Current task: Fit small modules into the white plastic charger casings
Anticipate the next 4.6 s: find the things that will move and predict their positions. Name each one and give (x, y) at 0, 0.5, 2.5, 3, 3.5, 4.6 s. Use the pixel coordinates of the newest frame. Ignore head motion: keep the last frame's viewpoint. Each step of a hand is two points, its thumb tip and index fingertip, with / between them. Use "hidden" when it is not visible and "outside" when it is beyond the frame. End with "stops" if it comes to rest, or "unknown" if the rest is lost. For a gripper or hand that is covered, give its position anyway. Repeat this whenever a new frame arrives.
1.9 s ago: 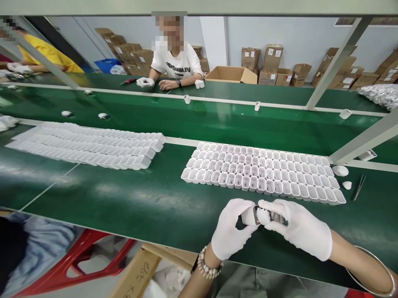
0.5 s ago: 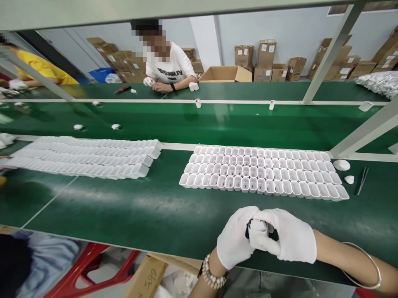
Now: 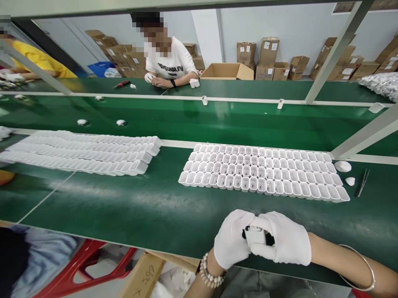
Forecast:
white plastic charger casing: (255, 237) (255, 236) (255, 243) (256, 241) (252, 230) (255, 219)
small black and white module: (248, 231) (248, 231) (257, 244) (257, 241) (253, 228) hidden
right hand: (254, 246)/(249, 237) (249, 244)/(254, 238) (266, 237)/(262, 235) (257, 231)/(256, 237) (251, 246)/(249, 218) (255, 234)/(252, 227)

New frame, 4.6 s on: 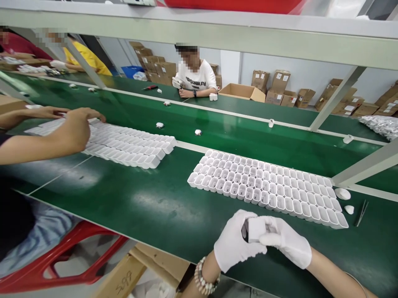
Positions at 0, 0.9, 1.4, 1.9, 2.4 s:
white plastic charger casing: (256, 229) (257, 225) (258, 228) (256, 239) (252, 241)
left hand: (263, 250)/(256, 219) (263, 239)/(258, 228) (256, 228)/(250, 230) (266, 253)/(254, 245) (259, 253)/(245, 247)
right hand: (257, 242)/(254, 237) (260, 214)/(255, 233) (258, 219)/(258, 237) (257, 251)/(254, 244) (254, 248)/(252, 260)

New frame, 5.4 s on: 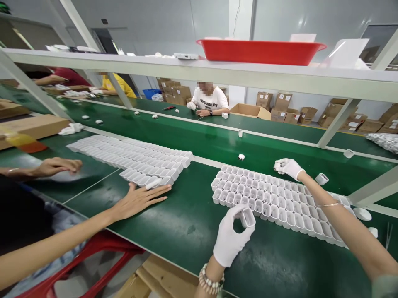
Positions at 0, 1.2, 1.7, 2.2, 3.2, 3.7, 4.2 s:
white plastic charger casing: (248, 218) (255, 232) (255, 233) (255, 234) (257, 231) (258, 230) (260, 251)
small black and white module: (279, 168) (259, 210) (259, 210) (259, 207) (266, 215) (269, 213) hidden
left hand: (249, 224)/(247, 206) (261, 240)/(259, 218) (261, 241)/(260, 219) (259, 241)/(258, 220) (258, 238)/(255, 222) (260, 238)/(256, 220) (263, 253)/(261, 231)
right hand: (274, 158)/(274, 157) (273, 243)/(262, 222) (273, 243)/(261, 224) (267, 238)/(260, 217) (257, 243)/(259, 216) (265, 231)/(258, 220) (262, 263)/(248, 250)

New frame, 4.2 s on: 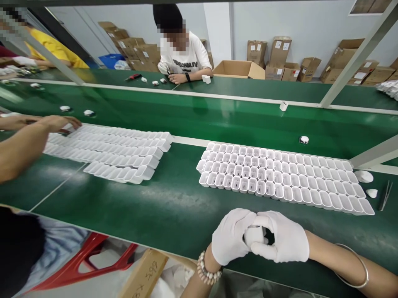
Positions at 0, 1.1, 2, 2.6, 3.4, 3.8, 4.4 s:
white plastic charger casing: (254, 237) (240, 227) (246, 227) (250, 229) (280, 140) (296, 139) (352, 150)
small black and white module: (304, 140) hidden (271, 226) stops
white plastic charger casing: (201, 166) (201, 166) (201, 166) (201, 166) (201, 166) (202, 165) (222, 185)
left hand: (257, 236)/(254, 215) (255, 216)/(256, 202) (259, 227)/(254, 211) (243, 211)/(248, 214) (195, 179)/(197, 169) (200, 176)/(203, 170) unknown
right hand: (256, 245)/(241, 234) (314, 130)/(316, 131) (264, 233)/(255, 208) (250, 191)/(250, 210) (272, 141)/(273, 146) (288, 137)/(286, 137) (276, 238)/(264, 210)

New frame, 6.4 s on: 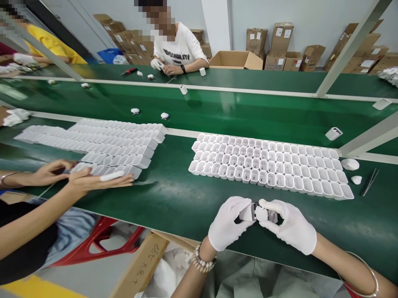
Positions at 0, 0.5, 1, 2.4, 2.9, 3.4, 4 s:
small black and white module: (261, 214) (260, 215) (258, 214) (254, 222) (256, 218) (257, 215) hidden
white plastic charger casing: (248, 214) (248, 214) (249, 214) (254, 230) (253, 236) (256, 217) (259, 183)
left hand: (251, 217)/(251, 202) (251, 219)/(252, 203) (250, 219)/(252, 203) (257, 226)/(256, 223) (252, 231)/(255, 226) (249, 215)/(251, 200) (186, 160)/(188, 150)
right hand: (262, 220)/(256, 206) (262, 221)/(255, 209) (260, 222)/(253, 207) (257, 239)/(250, 229) (254, 245)/(252, 238) (257, 223)/(250, 205) (267, 180)/(269, 166)

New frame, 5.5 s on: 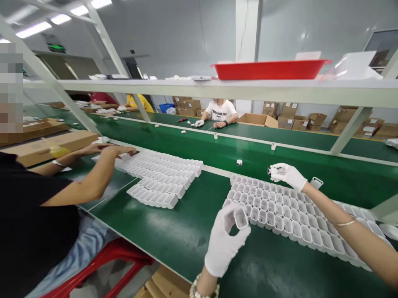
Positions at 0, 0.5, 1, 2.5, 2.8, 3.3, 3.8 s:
white plastic charger casing: (241, 218) (275, 249) (276, 250) (274, 252) (276, 254) (274, 256) (284, 280)
small black and white module: (273, 171) (297, 232) (293, 246) (284, 242) (283, 247) (281, 250) (278, 267)
left hand: (246, 224)/(237, 207) (277, 258)/(276, 236) (281, 258)/(280, 236) (281, 263)/(275, 238) (280, 263)/(277, 241) (278, 261)/(275, 236) (289, 281)/(284, 259)
right hand: (270, 168)/(269, 167) (297, 251)/(286, 226) (297, 262)/(283, 241) (283, 273)/(282, 240) (283, 260)/(280, 247) (281, 259)/(276, 257) (285, 287)/(288, 289)

